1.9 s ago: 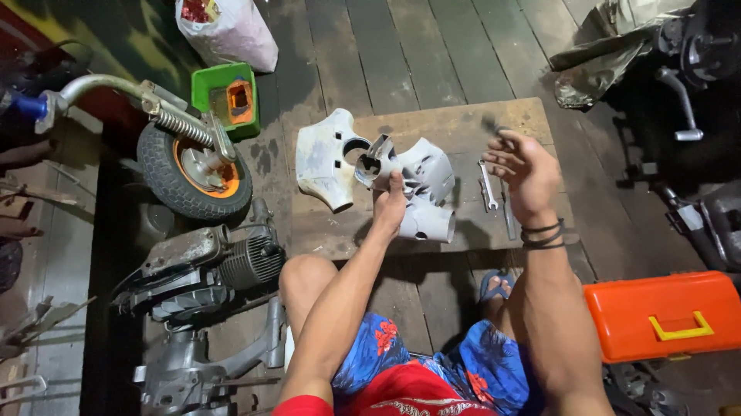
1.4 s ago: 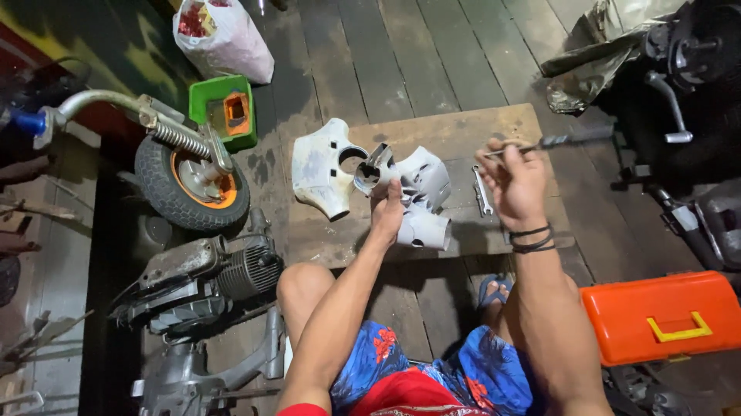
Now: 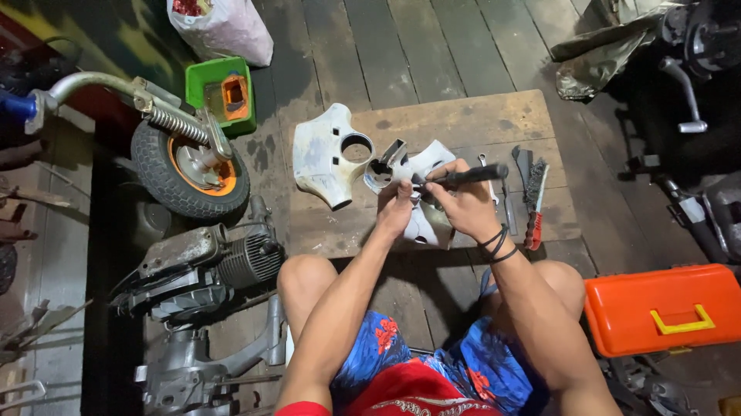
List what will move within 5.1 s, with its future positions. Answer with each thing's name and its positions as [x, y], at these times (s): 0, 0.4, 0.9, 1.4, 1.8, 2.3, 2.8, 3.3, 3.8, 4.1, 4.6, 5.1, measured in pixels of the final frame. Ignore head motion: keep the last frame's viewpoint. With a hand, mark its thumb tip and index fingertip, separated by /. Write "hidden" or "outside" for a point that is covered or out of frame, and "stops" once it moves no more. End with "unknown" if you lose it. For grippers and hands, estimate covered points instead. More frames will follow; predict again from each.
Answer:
black-handled screwdriver: [462, 177] [471, 168] [461, 164] [462, 159] [461, 161] [463, 162] [458, 165] [473, 162] [460, 162] [463, 164] [461, 165] [456, 166]
left hand: [409, 175]/[418, 189] [411, 175]/[419, 189] [411, 173]/[416, 184] [409, 170]/[414, 183] [409, 177]/[417, 188] [404, 167]/[409, 173] [403, 163]/[409, 179] [403, 165]/[405, 178] [411, 172]/[408, 180] [405, 174]/[407, 179] [407, 170]/[410, 176] [404, 159]/[409, 177]

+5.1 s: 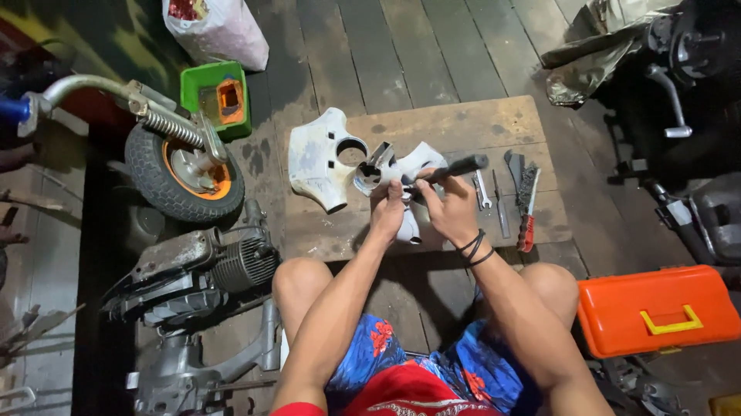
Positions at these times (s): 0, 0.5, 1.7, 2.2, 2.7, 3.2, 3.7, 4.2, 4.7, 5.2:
black-handled screwdriver: [450, 170] [446, 181] [458, 183] [461, 184] [443, 195] [451, 192] [458, 188] [450, 200] stops
left hand: [400, 162]/[404, 181] [398, 170]/[406, 183] [401, 175]/[401, 179] [400, 175]/[396, 186] [390, 172]/[399, 191] [395, 175]/[391, 182] [399, 172]/[396, 180] [393, 179]/[395, 190] [386, 183]/[381, 192] [388, 177]/[386, 189]
right hand: [421, 182]/[418, 178] [417, 183]/[419, 180] [420, 185]/[422, 183] [422, 185]/[422, 185] [400, 202]/[405, 203] [416, 186]/[417, 185] [419, 186]/[421, 188] [412, 197]/[413, 191] stops

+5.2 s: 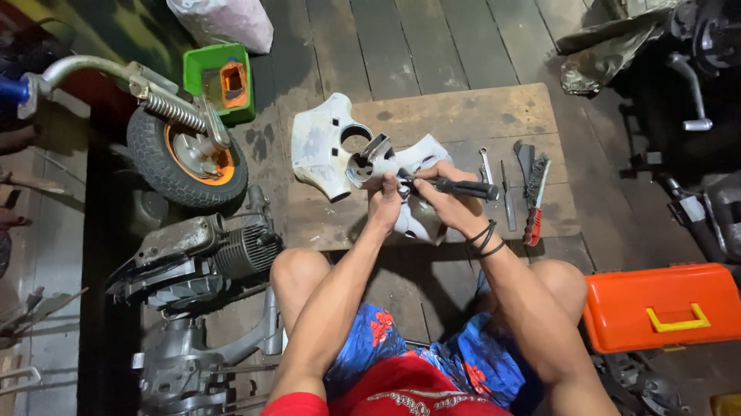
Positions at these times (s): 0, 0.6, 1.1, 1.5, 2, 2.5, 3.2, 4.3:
black-handled screwdriver: [452, 187] [453, 188] [450, 192] [456, 190] [439, 206] [462, 190] [446, 201] [460, 193]
left hand: [392, 165]/[391, 178] [390, 167]/[396, 186] [399, 165]/[398, 189] [405, 165]/[404, 177] [400, 163]/[403, 181] [407, 169]/[410, 180] [409, 156]/[408, 176] [401, 167]/[403, 188]

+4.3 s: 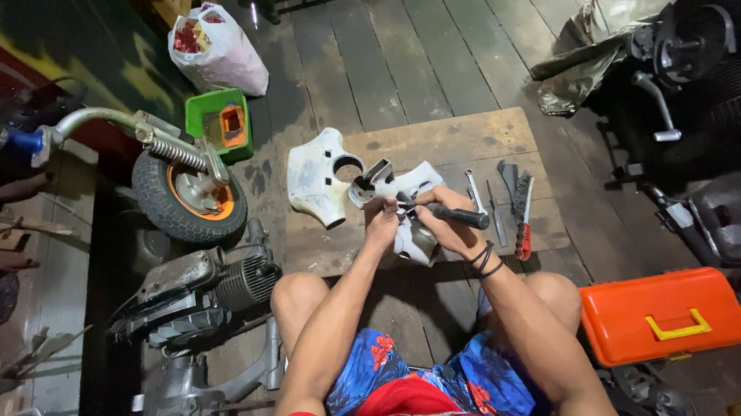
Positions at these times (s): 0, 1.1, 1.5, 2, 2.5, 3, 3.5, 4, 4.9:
black-handled screwdriver: [447, 214] [444, 214] [443, 215] [431, 219] [432, 227] [438, 226] stops

